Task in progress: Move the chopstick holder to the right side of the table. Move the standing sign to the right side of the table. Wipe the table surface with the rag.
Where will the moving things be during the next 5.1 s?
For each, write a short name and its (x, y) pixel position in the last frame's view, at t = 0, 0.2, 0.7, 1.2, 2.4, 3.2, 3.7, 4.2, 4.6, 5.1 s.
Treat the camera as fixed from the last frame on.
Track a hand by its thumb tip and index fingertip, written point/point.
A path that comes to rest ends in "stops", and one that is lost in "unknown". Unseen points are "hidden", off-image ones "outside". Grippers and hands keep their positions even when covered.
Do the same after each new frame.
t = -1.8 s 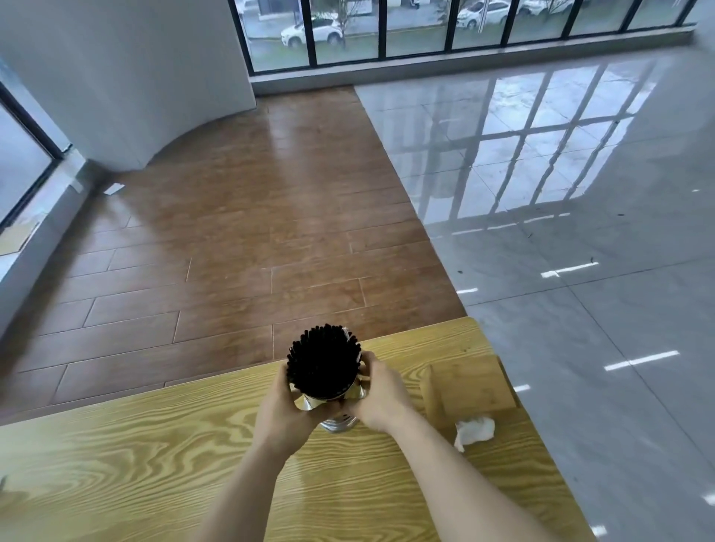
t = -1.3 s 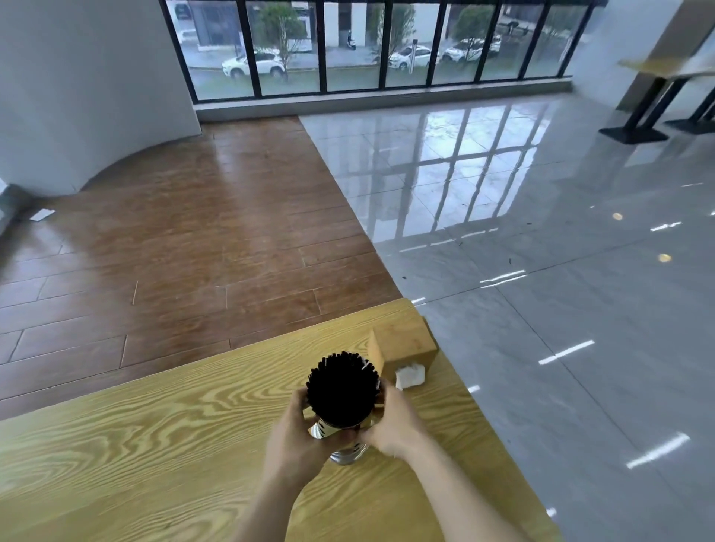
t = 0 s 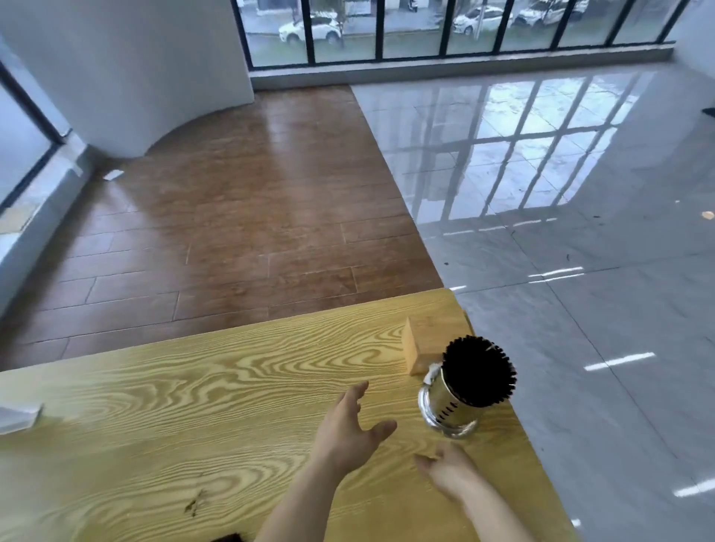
white acrylic standing sign: (16, 419) (16, 419) (16, 419) outside (324, 394) (452, 417) (483, 433) stops
black folded rag: (228, 538) (228, 538) (228, 538) (228, 538) (228, 538) (228, 538) (228, 538) (228, 538) outside (270, 520)
left hand: (396, 418)/(365, 376) (284, 417)/(257, 380) outside outside (230, 488)/(219, 405) (451, 536)/(420, 452) outside/(337, 493) outside outside outside
right hand: (409, 457)/(425, 451) (312, 442)/(339, 423) outside outside (363, 445)/(385, 437) (546, 471)/(552, 431) (499, 518)/(515, 500) outside outside outside/(216, 502)

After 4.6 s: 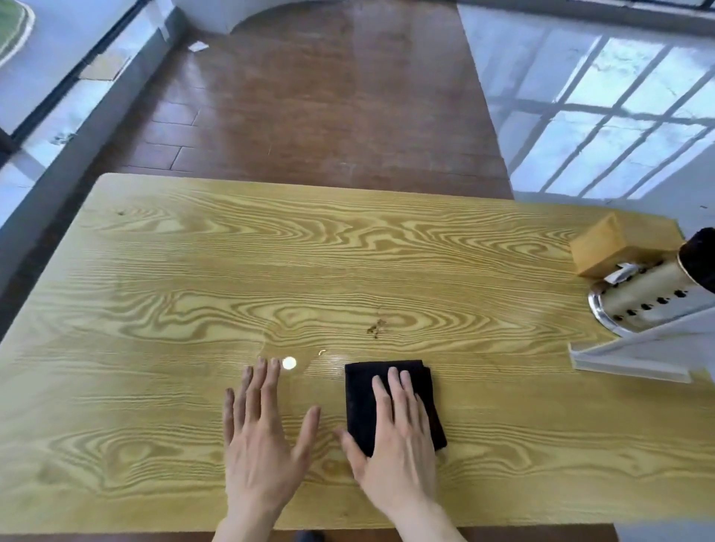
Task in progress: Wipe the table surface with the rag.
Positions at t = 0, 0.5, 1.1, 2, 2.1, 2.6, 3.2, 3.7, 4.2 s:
black folded rag: (392, 407) (416, 362) (372, 323) (336, 317) (299, 322) (297, 393) (287, 340) (364, 374) (357, 416)
left hand: (320, 409)/(274, 359) (269, 363)/(227, 330) (271, 362)/(234, 329) (263, 360)/(229, 327) (257, 361)/(225, 329) (247, 361)/(217, 331) (245, 360)/(216, 331) (268, 366)/(240, 331) (271, 401)/(251, 359)
right hand: (339, 427)/(378, 374) (394, 356)/(412, 327) (339, 323)/(350, 290) (307, 314)/(308, 285) (268, 320)/(266, 293) (262, 429)/(254, 379) (246, 358)/(251, 316) (331, 390)/(338, 348) (308, 421)/(331, 377)

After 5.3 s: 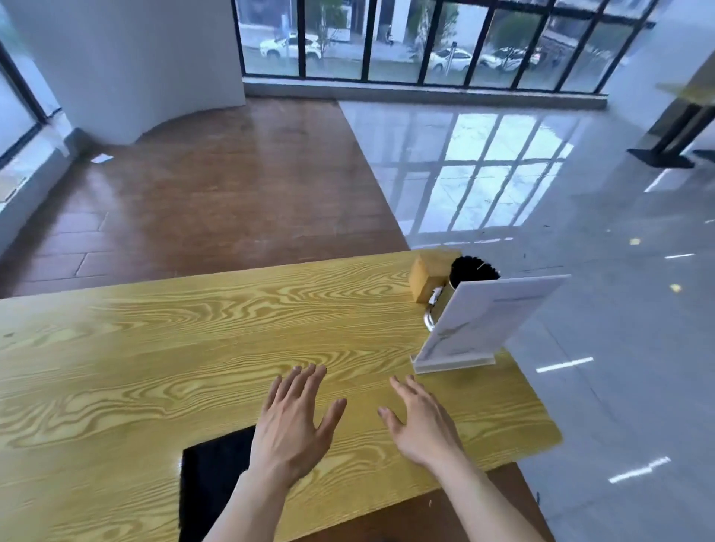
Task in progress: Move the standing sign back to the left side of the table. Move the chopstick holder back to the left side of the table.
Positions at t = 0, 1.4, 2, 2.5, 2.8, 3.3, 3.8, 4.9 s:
metal chopstick holder with black chopsticks: (458, 285) (458, 285) (458, 285) (458, 285) (458, 285) (458, 285) (458, 285) (352, 275)
white acrylic standing sign: (483, 324) (265, 322) (83, 291) (75, 297) (65, 324) stops
left hand: (343, 395)/(326, 357) (160, 348)/(139, 320) outside outside (11, 333)/outside (315, 322)/(299, 302) (470, 302)/(438, 275) (352, 275)/(334, 255)
right hand: (380, 404)/(392, 369) (267, 326)/(268, 312) (36, 287)/(43, 284) (53, 286)/(88, 267) (114, 308)/(142, 285) (340, 332)/(355, 324) (483, 323)/(501, 313) (356, 285)/(367, 261)

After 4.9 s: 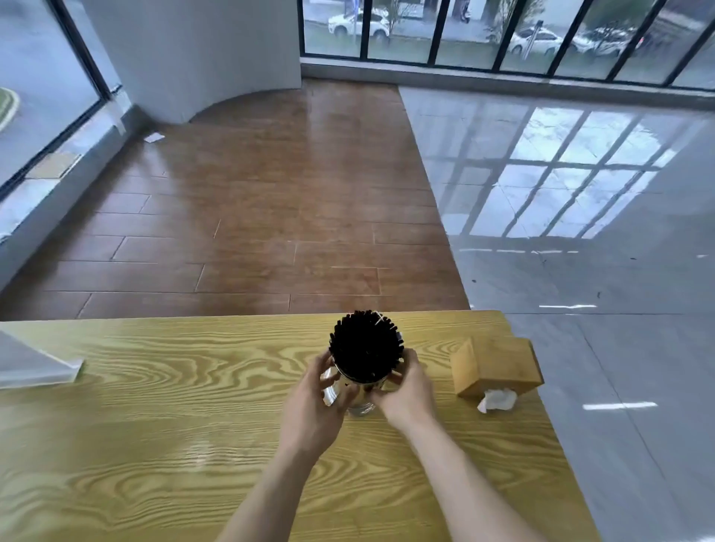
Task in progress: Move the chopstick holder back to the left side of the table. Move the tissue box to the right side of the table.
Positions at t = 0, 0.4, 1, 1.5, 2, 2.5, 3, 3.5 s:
metal chopstick holder with black chopsticks: (364, 361) (328, 328) (319, 326) stops
wooden tissue box: (496, 368) (496, 368) (496, 368) (496, 368) (493, 365) (493, 339) (485, 330) (489, 328)
left hand: (357, 386)/(337, 347) (310, 346)/(295, 317) (316, 384)/(297, 362) (450, 417)/(425, 398) (494, 383)/(454, 355) (479, 339)/(468, 331) (469, 346)/(457, 327) (473, 359)/(453, 328)
right hand: (363, 395)/(385, 357) (324, 355)/(341, 322) (345, 382)/(371, 354) (492, 438)/(493, 431) (520, 395)/(526, 368) (522, 341)/(522, 332) (513, 348)/(511, 325) (514, 349)/(522, 327)

